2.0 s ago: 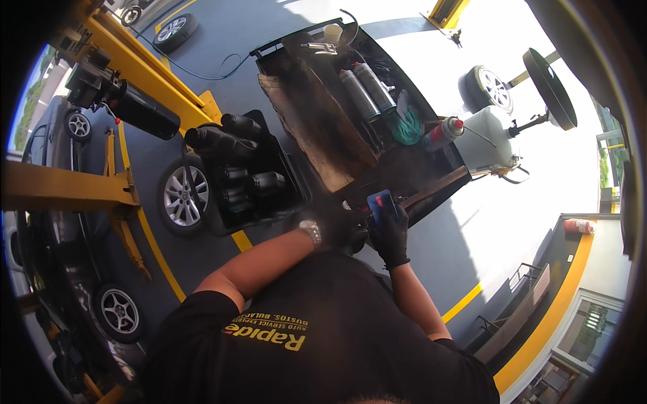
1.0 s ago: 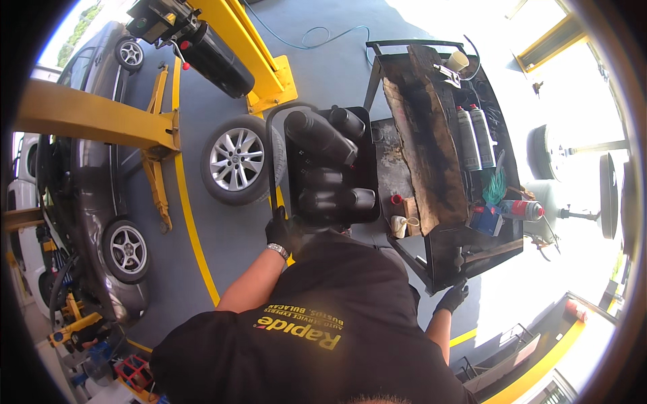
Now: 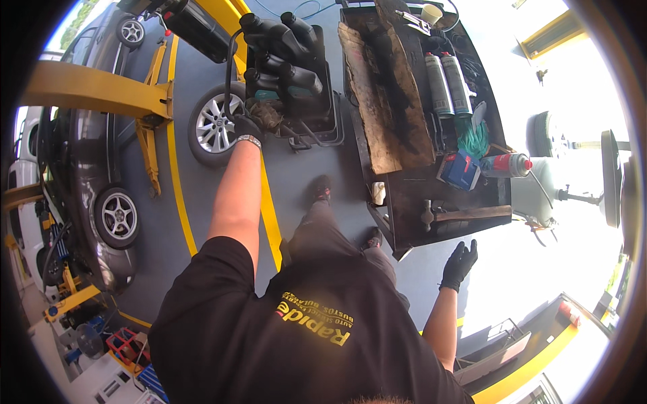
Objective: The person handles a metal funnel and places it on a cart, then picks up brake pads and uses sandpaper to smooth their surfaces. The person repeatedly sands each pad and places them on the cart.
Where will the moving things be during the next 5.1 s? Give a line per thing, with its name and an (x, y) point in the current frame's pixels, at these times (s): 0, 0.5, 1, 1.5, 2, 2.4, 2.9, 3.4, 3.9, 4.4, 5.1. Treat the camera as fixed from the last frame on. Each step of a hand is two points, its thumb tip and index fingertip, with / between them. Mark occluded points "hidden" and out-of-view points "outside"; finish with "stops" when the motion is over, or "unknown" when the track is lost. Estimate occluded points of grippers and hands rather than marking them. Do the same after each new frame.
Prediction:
small black trolley with oil bottles: (288, 81) (277, 154) (301, 286) (351, 362) (399, 391) (397, 383) stops
dirty greenish rag: (265, 113) (262, 208) (322, 329) (387, 382) hidden hidden hidden hidden (309, 200) (306, 165) (304, 146)
oil-stained cardboard sheet: (384, 96) (384, 96) (384, 96) (384, 96) (384, 96) (384, 96) (384, 96) (384, 96) (385, 96) (383, 70) (349, 137)
left hand: (234, 105)/(248, 101) (231, 213)/(243, 201) (291, 347)/(301, 333) (369, 392)/(369, 394) outside outside outside outside (318, 182)/(314, 160) (362, 118)/(369, 111) (308, 130)/(305, 135)
right hand: (461, 243)/(474, 239) (478, 274)/(481, 272) (460, 221)/(460, 216) (441, 249)/(439, 242) (422, 272)/(419, 263) (448, 269)/(450, 260) (420, 267)/(426, 263) (417, 197)/(422, 195) (427, 142)/(449, 138) (382, 106)/(401, 108) (351, 160)/(359, 161)

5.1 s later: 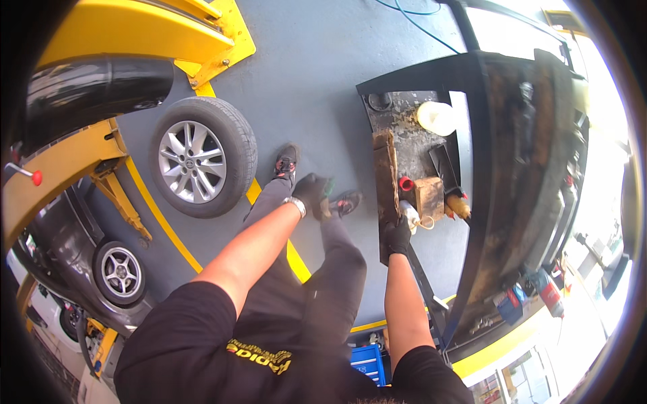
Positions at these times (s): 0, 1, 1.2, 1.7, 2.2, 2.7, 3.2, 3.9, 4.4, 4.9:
dirty greenish rag: (323, 197) (367, 215) (394, 238) (481, 322) (478, 334) stops
oil-stained cardboard sheet: (385, 187) (380, 145) (380, 145) (380, 145) hidden hidden hidden hidden hidden hidden
dark sandpaper sheet: (555, 243) (555, 243) (555, 243) (555, 243) (552, 239) (558, 283) (540, 267) (536, 293) (531, 306) (525, 305)
left hand: (327, 181)/(323, 184) (361, 212)/(368, 200) (378, 225)/(386, 218) (506, 279)/(492, 259) (545, 237)/(548, 232) (560, 281)/(556, 275) (534, 262)/(531, 232) (529, 298)/(529, 283) (530, 303)/(529, 299) (514, 311)/(516, 302)
right hand: (388, 216)/(395, 212) (369, 207)/(350, 189) (397, 273)/(388, 260) (480, 320)/(500, 322) (473, 337)/(481, 339) (533, 292)/(542, 285) (521, 278)/(526, 259) (506, 291)/(525, 276) (512, 318)/(522, 301) (509, 311)/(518, 299)

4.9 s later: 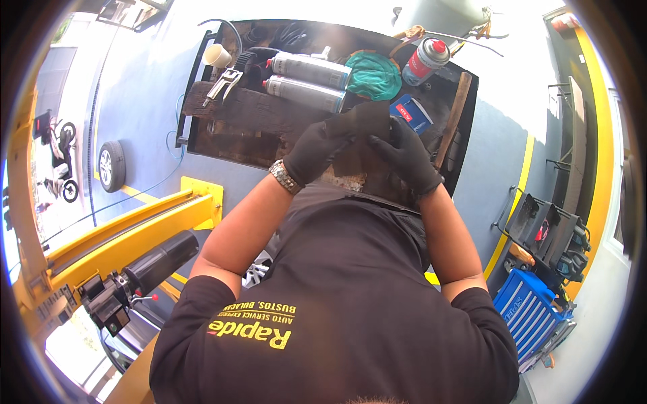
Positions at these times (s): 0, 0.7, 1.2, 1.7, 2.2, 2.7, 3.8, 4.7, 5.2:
dark sandpaper sheet: (361, 121) (369, 140) (363, 143) (370, 207) (328, 146) (314, 121) (336, 160) (332, 135) (302, 102)
grey brake pad: (357, 121) (357, 121) (357, 121) (357, 121) (357, 121) (357, 121) (357, 121) (357, 121) (334, 108)
left hand: (351, 140)/(359, 131) (353, 137)/(360, 126) (350, 149)/(350, 141) (357, 225)/(345, 214) (308, 156)/(310, 156) (299, 130)/(301, 121) (322, 162)/(328, 145) (308, 124)/(340, 113) (318, 119)/(305, 93)
right hand: (375, 139)/(372, 123) (374, 126)/(362, 111) (375, 151)/(367, 143) (381, 223)/(391, 211) (454, 150)/(464, 128) (445, 151)/(459, 139) (446, 146)/(441, 127) (389, 151)/(390, 120) (316, 137)/(317, 109)

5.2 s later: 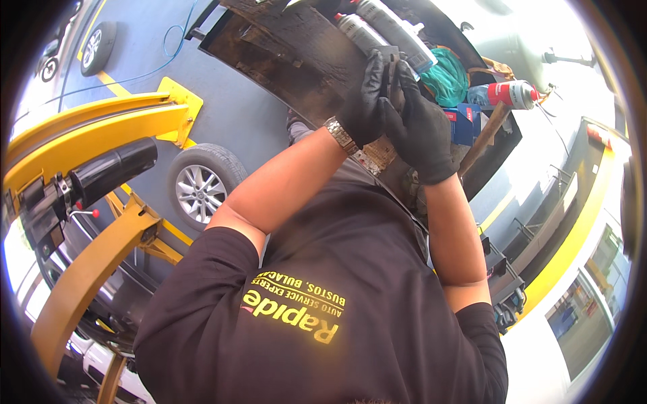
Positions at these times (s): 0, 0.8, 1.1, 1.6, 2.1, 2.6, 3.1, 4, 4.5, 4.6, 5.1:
grey brake pad: (395, 83) (401, 89) (423, 60) (439, 65) (438, 64) (431, 71) (421, 71) (425, 75) hidden hidden hidden
left hand: (394, 91)/(387, 54) (401, 82)/(416, 68) (430, 108)/(431, 69) (436, 105)/(440, 78) (440, 98)/(444, 62) (440, 96)/(445, 67) (439, 107)/(443, 79) (449, 117)/(457, 83) (412, 102)/(431, 70) (431, 117)/(463, 78) (423, 69)/(452, 64)
right hand: (381, 106)/(395, 78) (389, 101)/(402, 76) (407, 77)/(419, 62) (424, 59)/(439, 41) (436, 62)/(445, 46) (430, 58)/(447, 47) (431, 70)/(445, 51) (429, 62)/(444, 50) (432, 58)/(437, 49) (447, 50)/(454, 56) (417, 31)/(428, 39)

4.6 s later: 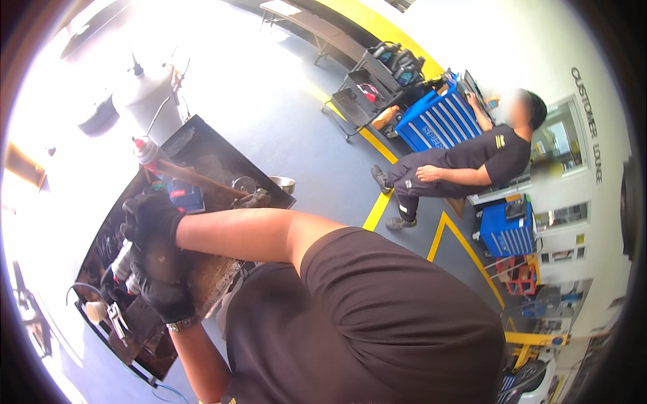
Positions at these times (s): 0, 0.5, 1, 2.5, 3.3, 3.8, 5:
dark sandpaper sheet: hidden hidden hidden hidden (113, 262) (110, 265) (110, 283)
grey brake pad: hidden hidden (123, 258) (114, 290) (123, 279) (123, 292) (120, 270)
left hand: (168, 258)/(134, 244) (137, 275)/(128, 253) (133, 280)/(107, 262) (120, 296)/(111, 274) (138, 272)/(123, 256) (146, 280)/(121, 271) (137, 296)/(119, 284)
right hand: (125, 241)/(129, 229) (120, 264)/(124, 252) (108, 260)/(117, 247) (122, 308)/(106, 274) (132, 297)/(124, 278) (123, 300)/(127, 292) (103, 273)/(106, 249)

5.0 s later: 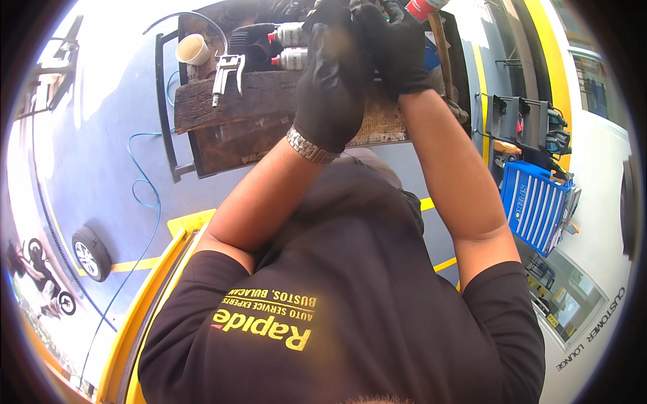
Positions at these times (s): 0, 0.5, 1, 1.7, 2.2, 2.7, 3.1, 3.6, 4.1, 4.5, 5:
dark sandpaper sheet: (339, 25) (335, 31) (347, 33) (344, 44) (319, 53) (340, 59) (359, 74) (361, 50) (351, 51) (349, 34) (351, 17)
grey brake pad: (362, 30) (362, 37) (372, 51) (403, 99) (411, 88) (385, 68) (380, 76) (377, 66) (372, 61) (372, 46) (377, 23)
left hand: (354, 66)/(355, 37) (358, 61)/(364, 42) (368, 73)/(372, 56) (324, 32)/(346, 27) (321, 53)/(319, 35) (357, 64)/(343, 36) (356, 76)/(355, 50) (381, 67)/(369, 50) (384, 61)/(365, 42) (379, 52)/(363, 34) (387, 44)/(368, 21)
right hand: (351, 10)/(356, 2) (350, 29)/(369, 12) (358, 67)/(372, 37) (427, 94)/(389, 99) (438, 81)/(405, 92) (386, 81)/(386, 54) (381, 63)/(386, 43) (372, 70)/(372, 48) (370, 74)/(364, 45) (373, 62)/(366, 37) (377, 37)/(369, 26)

